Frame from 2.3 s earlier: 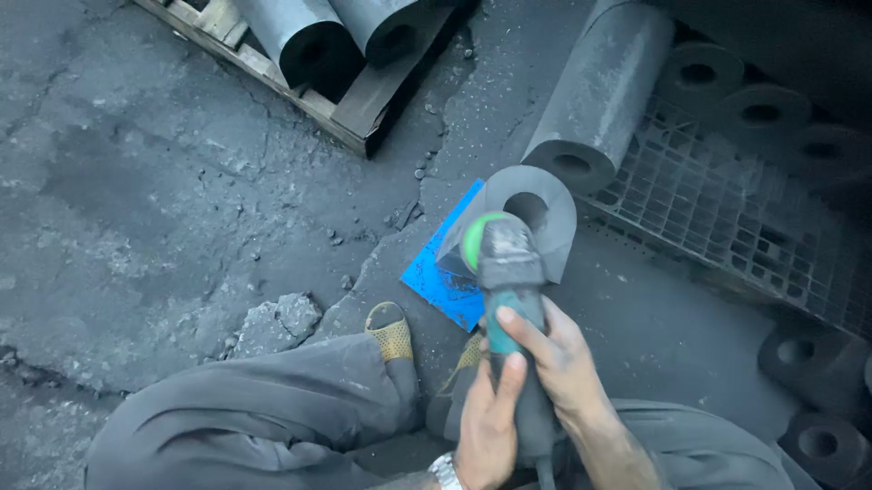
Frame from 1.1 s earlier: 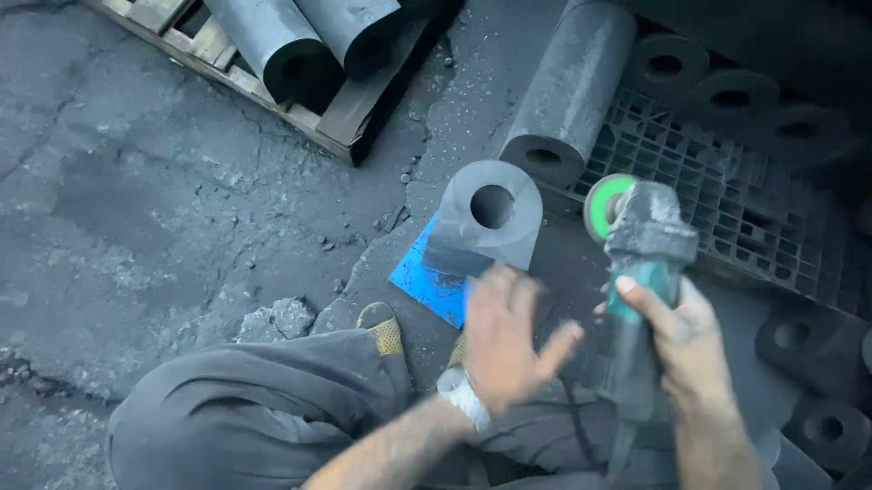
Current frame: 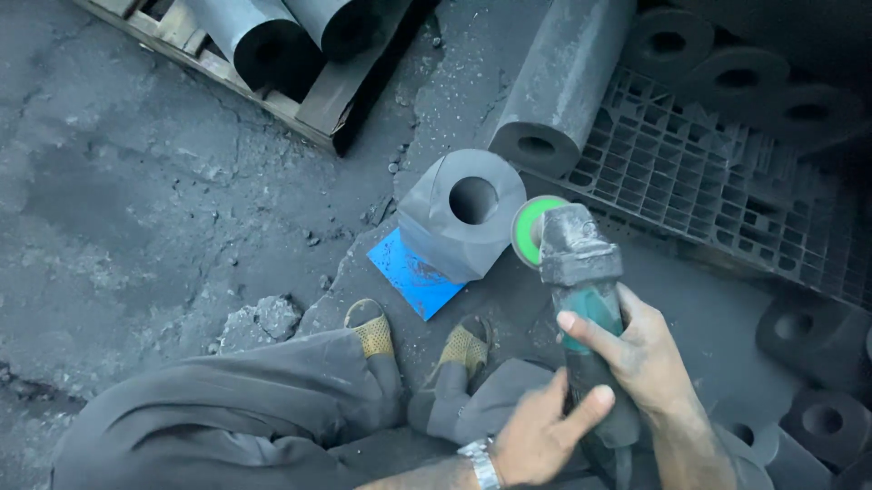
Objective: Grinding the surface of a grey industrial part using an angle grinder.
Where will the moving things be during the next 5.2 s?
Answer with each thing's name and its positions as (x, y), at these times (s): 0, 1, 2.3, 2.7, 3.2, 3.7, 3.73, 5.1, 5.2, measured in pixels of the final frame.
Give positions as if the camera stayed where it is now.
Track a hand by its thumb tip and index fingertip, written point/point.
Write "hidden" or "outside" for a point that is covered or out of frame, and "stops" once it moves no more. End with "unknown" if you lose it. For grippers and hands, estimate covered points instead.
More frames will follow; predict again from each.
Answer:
angle grinder with green disc: (589, 302) (584, 296) (561, 315) (558, 321) (581, 326) (588, 325) (586, 325) (555, 311) (557, 306)
left hand: (600, 390)/(583, 393) (602, 388)/(594, 347) (593, 403)/(581, 357) (594, 410)/(580, 366) (609, 412)/(587, 365) (618, 421)/(595, 365) (615, 418)/(594, 363) (598, 400)/(589, 357) (589, 389)/(582, 356)
right hand: (565, 318)/(575, 303) (560, 319)/(575, 302) (536, 340)/(550, 316) (531, 346)/(545, 317) (554, 350)/(563, 318) (563, 350)/(570, 318) (557, 347)/(567, 317) (530, 335)/(538, 305) (532, 329)/(539, 304)

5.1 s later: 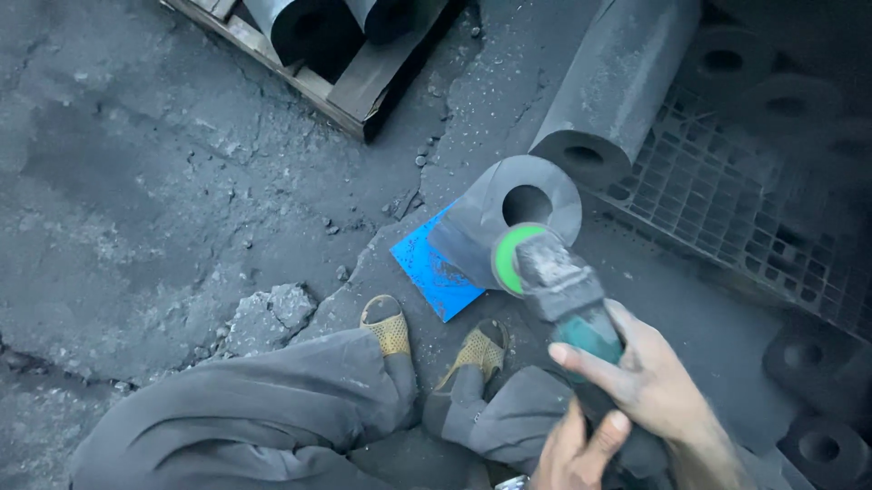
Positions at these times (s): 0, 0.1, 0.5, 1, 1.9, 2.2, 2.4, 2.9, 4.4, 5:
angle grinder with green disc: (582, 327) (584, 321) (600, 336) (610, 323) (609, 327) (604, 332) (594, 335) (584, 320) (582, 322) (605, 337)
left hand: (623, 423)/(609, 374) (614, 411)/(602, 372) (625, 427)/(606, 378) (628, 411)/(614, 358) (629, 449)/(641, 416) (623, 421)/(603, 367) (624, 438)/(601, 384) (619, 425)/(598, 370) (614, 414)/(595, 370) (628, 427)/(606, 373)
right hand: (559, 352)/(564, 319) (560, 345)/(565, 318) (575, 356)/(580, 325) (585, 344)/(596, 320) (584, 349)/(591, 321) (581, 355)/(588, 327) (569, 359)/(580, 331) (559, 345)/(565, 314) (557, 347)/(563, 314) (580, 361)/(588, 329)

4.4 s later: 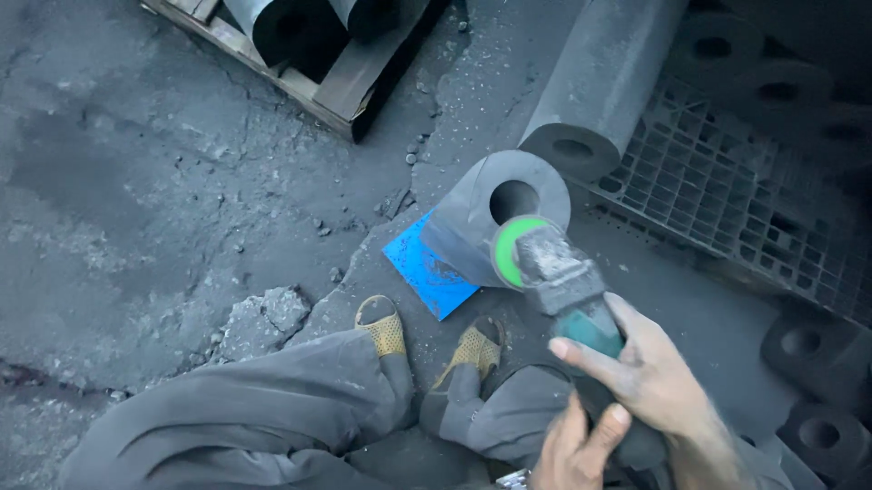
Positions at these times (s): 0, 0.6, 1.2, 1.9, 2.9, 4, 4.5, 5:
angle grinder with green disc: (583, 321) (607, 336) (652, 325) (642, 323) (612, 308) (594, 330) (597, 333) (616, 337)
left hand: (616, 413)/(598, 369) (631, 426)/(608, 372) (665, 425)/(625, 392) (501, 293)/(501, 229) (610, 376)/(586, 386) (617, 401)/(595, 375) (608, 405)/(587, 364) (622, 409)/(605, 379)
right hand: (558, 346)/(564, 313) (581, 360)/(589, 328) (637, 337)/(636, 318) (617, 340)/(622, 321) (587, 332)/(598, 304) (579, 363)/(579, 319) (576, 368)/(580, 319) (595, 371)/(605, 321)

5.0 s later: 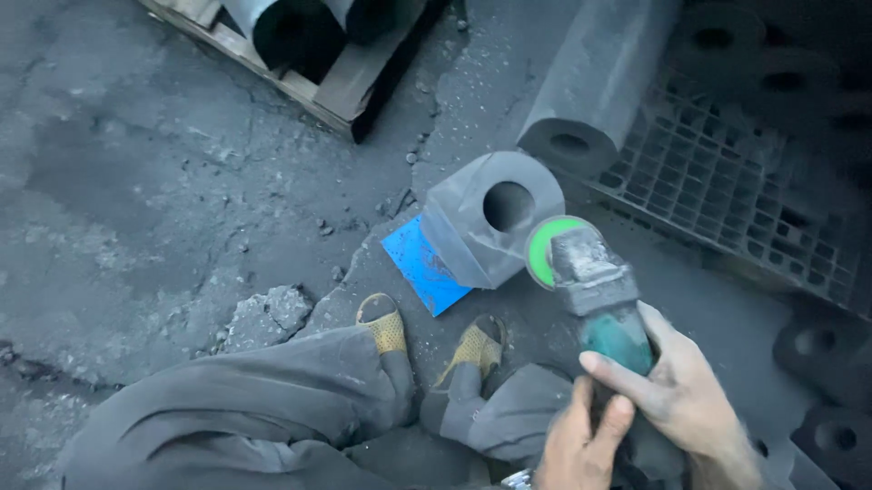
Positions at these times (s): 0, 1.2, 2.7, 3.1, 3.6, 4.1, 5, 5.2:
angle grinder with green disc: (610, 327) (607, 330) (604, 330) (576, 346) (555, 338) (563, 354) (539, 352) (549, 354)
left hand: (617, 398)/(602, 370) (623, 406)/(604, 373) (571, 418)/(565, 408) (568, 422)/(551, 374) (545, 402)/(546, 382) (537, 423)/(536, 388) (532, 426)/(525, 390) (527, 420)/(525, 385)
right hand: (588, 360)/(599, 311) (581, 362)/(594, 309) (586, 351)/(591, 334) (583, 372)/(560, 350) (556, 361)/(541, 344) (561, 382)/(547, 355) (535, 378)/(524, 355) (547, 380)/(535, 355)

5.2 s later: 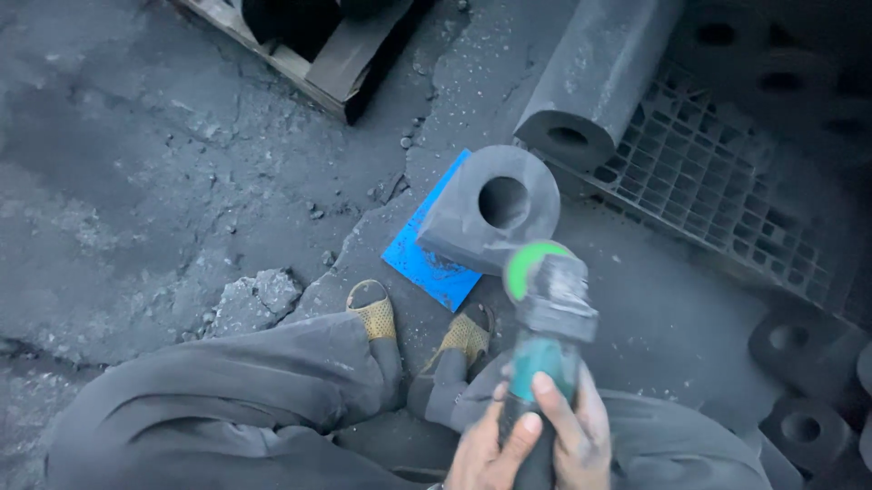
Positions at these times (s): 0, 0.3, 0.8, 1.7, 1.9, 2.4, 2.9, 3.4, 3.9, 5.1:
angle grinder with green disc: (548, 354) (537, 350) (555, 355) (524, 338) (548, 346) (566, 329) (566, 325) (578, 335) (560, 343) (605, 334)
left hand: (522, 420)/(520, 382) (517, 416)/(514, 375) (532, 430)/(525, 389) (512, 412)/(513, 371) (521, 409)/(520, 371) (549, 414)/(546, 374) (551, 391)/(550, 354) (568, 407)/(570, 373) (550, 417)/(549, 375) (620, 418)/(589, 371)
right hand: (545, 381)/(533, 355) (535, 379)/(523, 355) (552, 383)/(538, 356) (517, 369)/(508, 345) (545, 374)/(531, 350) (564, 348)/(550, 331) (563, 346)/(551, 327) (580, 358)/(563, 338) (559, 374)/(545, 350) (587, 348)/(592, 329)

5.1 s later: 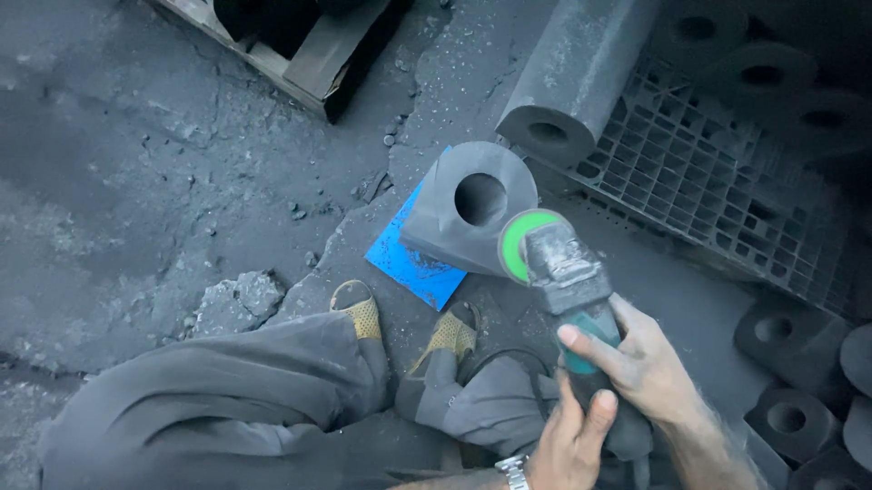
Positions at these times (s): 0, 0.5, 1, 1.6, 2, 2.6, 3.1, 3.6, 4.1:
angle grinder with green disc: (583, 321) (583, 315) (571, 328) (585, 309) (593, 314) (564, 318) (585, 299) (588, 294) (614, 290)
left hand: (601, 402)/(570, 359) (599, 391)/(569, 345) (595, 398)/(565, 346) (596, 391)/(562, 354) (603, 395)/(566, 364) (584, 396)/(550, 357) (590, 379)/(556, 347) (600, 379)/(568, 346) (612, 381)/(591, 354)
right hand: (566, 334)/(571, 316) (564, 327)/(569, 308) (551, 343)/(556, 316) (564, 322)/(567, 307) (574, 323)/(578, 313) (544, 333)/(550, 313) (565, 306)/(571, 298) (570, 300)/(571, 292) (604, 287)/(598, 291)

